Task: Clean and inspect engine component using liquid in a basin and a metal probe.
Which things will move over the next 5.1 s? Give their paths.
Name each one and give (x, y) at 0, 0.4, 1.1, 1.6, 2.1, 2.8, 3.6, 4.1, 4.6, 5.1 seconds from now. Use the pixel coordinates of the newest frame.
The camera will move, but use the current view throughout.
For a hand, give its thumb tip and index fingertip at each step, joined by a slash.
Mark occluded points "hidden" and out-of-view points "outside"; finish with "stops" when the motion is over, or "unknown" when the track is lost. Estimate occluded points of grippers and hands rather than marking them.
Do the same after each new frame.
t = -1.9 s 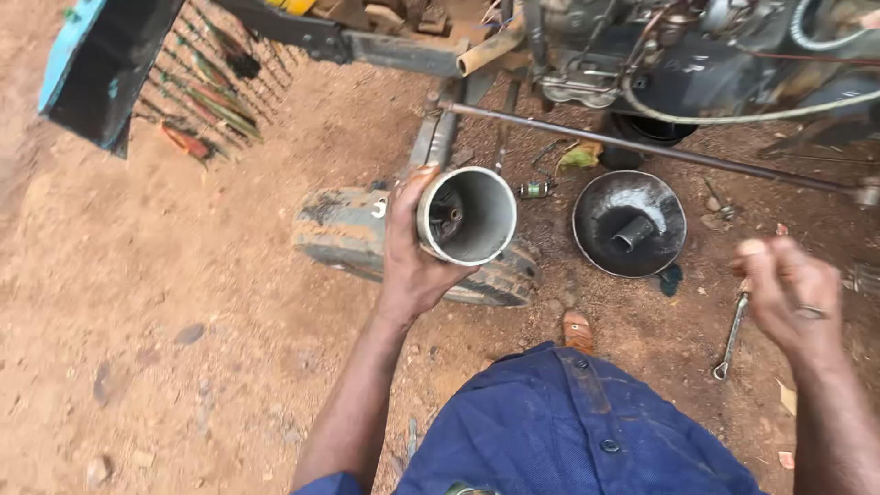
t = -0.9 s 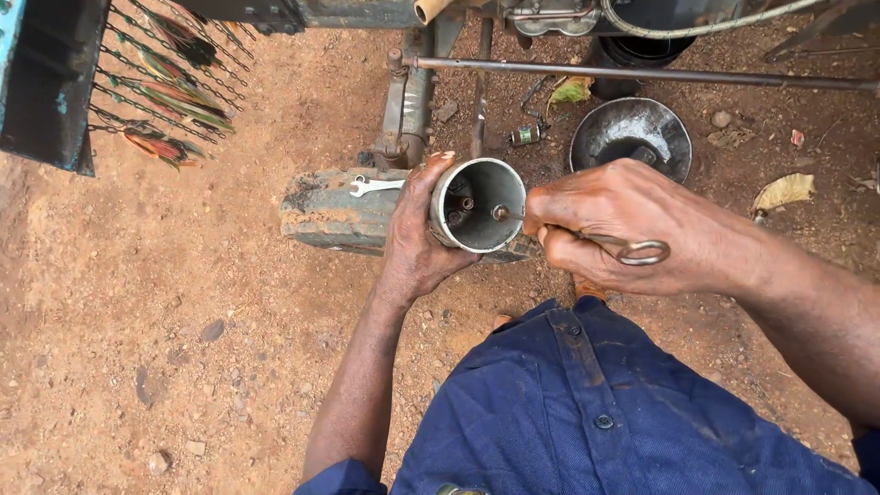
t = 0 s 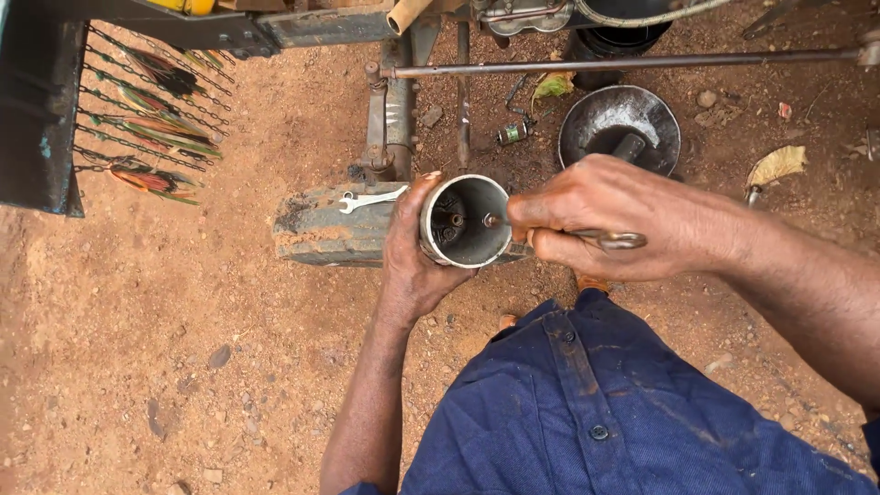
thin metal dipstick with loop handle: (520, 224) (527, 215) (531, 230) (542, 225) (536, 216) (523, 230) (539, 244) (516, 243) (517, 237) (528, 234)
left hand: (486, 261)/(432, 177) (489, 262)/(435, 177) (494, 262)/(441, 179) (501, 261)/(445, 183) (501, 263)/(445, 185) (503, 266)/(446, 190) (500, 257)/(438, 187) (497, 260)/(446, 186) (494, 255)/(434, 185) (499, 259)/(442, 189)
right hand: (533, 240)/(536, 233) (537, 240)/(501, 218) (537, 261)/(517, 238) (577, 250)/(565, 246) (563, 240)/(556, 242) (550, 249)/(532, 244) (570, 271)/(556, 271) (530, 260)/(524, 249) (521, 249)/(503, 233) (536, 258)/(517, 241)

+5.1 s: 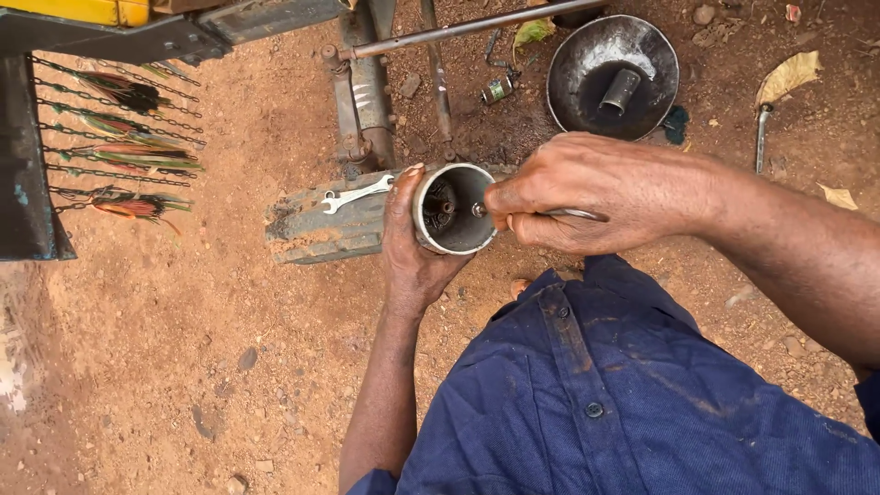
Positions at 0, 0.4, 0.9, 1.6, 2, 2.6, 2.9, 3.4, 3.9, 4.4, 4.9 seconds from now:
thin metal dipstick with loop handle: (506, 209) (503, 208) (507, 234) (527, 222) (514, 197) (512, 193) (506, 196) (514, 199) (535, 213) (527, 227) (525, 219)
right hand: (518, 234)/(496, 219) (526, 226)/(512, 227) (542, 261)/(514, 242) (562, 251)/(535, 228) (549, 235)/(532, 226) (552, 218)/(530, 210) (562, 217)/(527, 220) (556, 215)/(547, 223) (577, 228)/(549, 221) (550, 255)/(548, 253) (548, 248)/(540, 241)

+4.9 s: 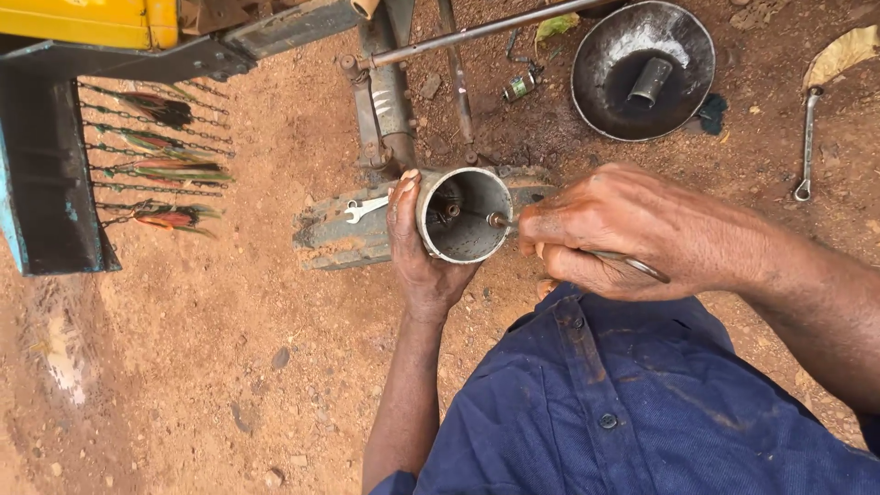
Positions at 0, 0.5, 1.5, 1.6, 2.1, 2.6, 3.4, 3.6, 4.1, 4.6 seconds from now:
cylindrical metal filter housing: (465, 214) (467, 216) (463, 215) (462, 217) (461, 229) (481, 216) (471, 217) (482, 220) stops
thin metal dipstick with loop handle: (525, 228) (517, 233) (511, 251) (514, 243) (508, 254) (521, 234) (554, 232) (543, 192) (525, 201) (540, 203)
left hand: (497, 235)/(413, 185) (499, 233)/(414, 183) (495, 232)/(413, 186) (495, 233)/(411, 188) (488, 246)/(412, 196) (500, 241)/(430, 180) (510, 240)/(422, 185) (515, 246)/(433, 183) (514, 246)/(437, 181) (515, 250)/(443, 178)
right hand: (549, 258)/(542, 250) (551, 258)/(536, 261) (540, 283)/(534, 268) (545, 277)/(538, 276) (545, 283)/(533, 281) (553, 254)/(543, 259) (618, 245)/(600, 255) (593, 203)/(558, 213) (562, 223)/(534, 218) (577, 220)/(567, 226)

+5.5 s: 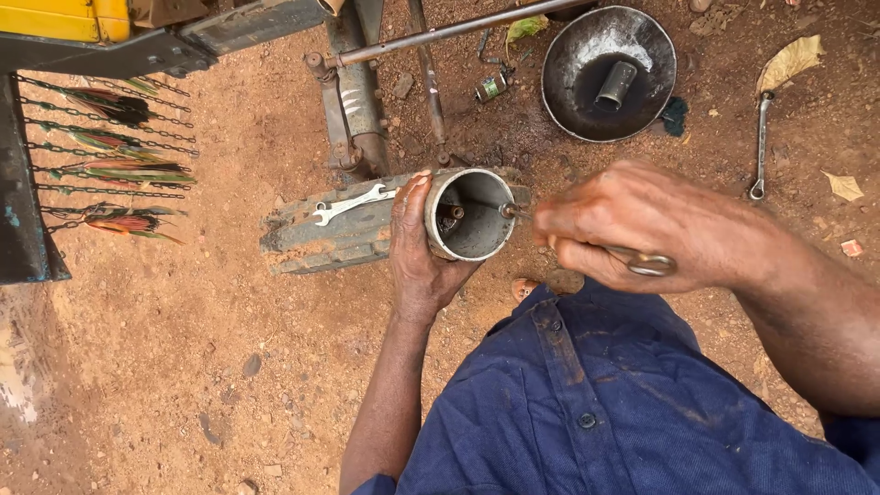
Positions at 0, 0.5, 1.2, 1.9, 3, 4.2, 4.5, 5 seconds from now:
thin metal dipstick with loop handle: (536, 220) (523, 208) (531, 209) (541, 232) (522, 229) (539, 251) (510, 235) (515, 229)
right hand: (566, 245)/(546, 234) (549, 221)/(523, 220) (561, 230)/(536, 228) (575, 251)/(556, 257) (558, 246)/(535, 247) (572, 280)/(540, 272) (525, 270)/(515, 249) (530, 259)/(515, 247)

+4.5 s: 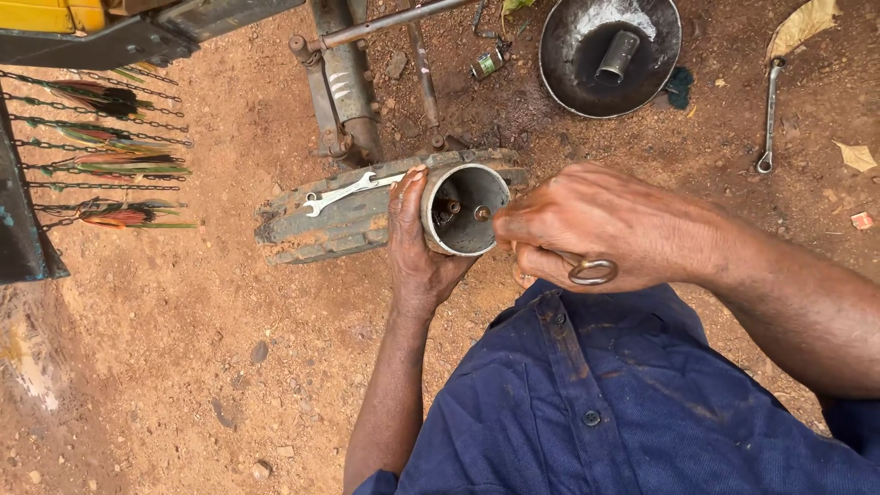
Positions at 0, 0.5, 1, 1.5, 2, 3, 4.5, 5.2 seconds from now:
cylindrical metal filter housing: (465, 209) (465, 208) (466, 212) (462, 216) (461, 220) (420, 255) (259, 214) (319, 241)
thin metal dipstick with loop handle: (507, 224) (513, 218) (514, 228) (525, 239) (500, 250) hidden (512, 33) (487, 28)
left hand: (492, 237)/(422, 175) (492, 236)/(423, 175) (492, 241)/(424, 178) (493, 243)/(419, 182) (489, 245)/(415, 188) (455, 274)/(377, 254) (319, 208)/(187, 240) (358, 233)/(297, 238)
right hand: (524, 261)/(513, 239) (529, 248)/(513, 236) (532, 257)/(534, 247) (565, 261)/(549, 260) (532, 286)/(527, 270) unknown

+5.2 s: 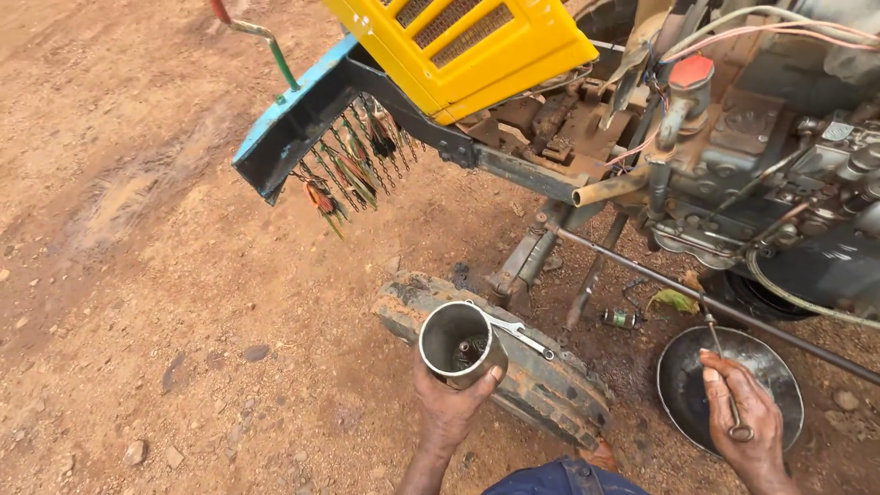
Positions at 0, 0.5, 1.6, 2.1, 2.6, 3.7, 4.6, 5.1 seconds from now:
cylindrical metal filter housing: (462, 345) (466, 370) (459, 373) (490, 376) (486, 370) (476, 357) (442, 331) (440, 321)
thin metal dipstick with loop handle: (716, 341) (569, 332) (462, 350) (522, 349) (543, 350) (572, 352) (672, 318) hidden
left hand: (495, 371)/(448, 326) (465, 377)/(464, 330) (475, 407)/(452, 330) (500, 409)/(489, 336) (494, 399)/(483, 332) (484, 374)/(467, 316) (467, 350)/(428, 299) (472, 344)/(430, 300)
right hand: (711, 375)/(709, 360) (599, 368)/(590, 352) (569, 347)/(552, 310) (548, 358)/(533, 354) (575, 362)/(570, 349) (599, 356)/(588, 348) (734, 270)/(732, 265) unknown

